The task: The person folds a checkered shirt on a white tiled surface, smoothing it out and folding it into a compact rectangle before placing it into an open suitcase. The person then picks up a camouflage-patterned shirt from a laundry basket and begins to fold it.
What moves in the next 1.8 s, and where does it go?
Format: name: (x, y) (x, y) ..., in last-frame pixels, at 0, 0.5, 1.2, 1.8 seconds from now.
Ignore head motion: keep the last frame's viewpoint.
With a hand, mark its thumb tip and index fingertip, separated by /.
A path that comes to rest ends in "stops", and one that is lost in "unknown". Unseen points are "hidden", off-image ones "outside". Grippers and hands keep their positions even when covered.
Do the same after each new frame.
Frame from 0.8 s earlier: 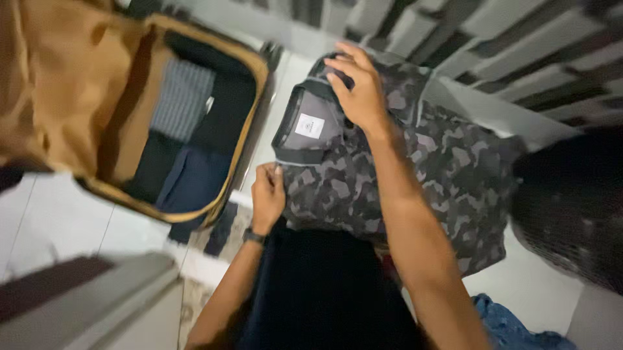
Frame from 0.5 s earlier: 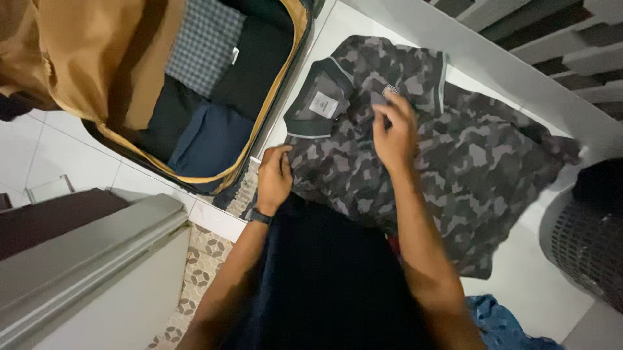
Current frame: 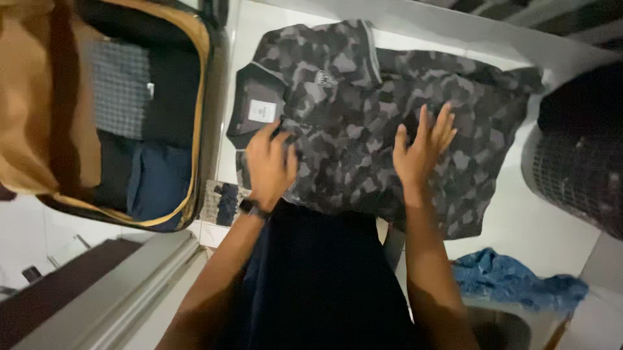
gray camouflage polo shirt: (380, 131) (389, 122) (398, 134) (412, 135)
left hand: (291, 148)/(286, 133) (331, 115)/(320, 85) (393, 70)/(392, 57) (396, 105)/(388, 78)
right hand: (400, 128)/(422, 106) (428, 130)/(451, 110) (517, 67)/(518, 62) (425, 124)/(431, 100)

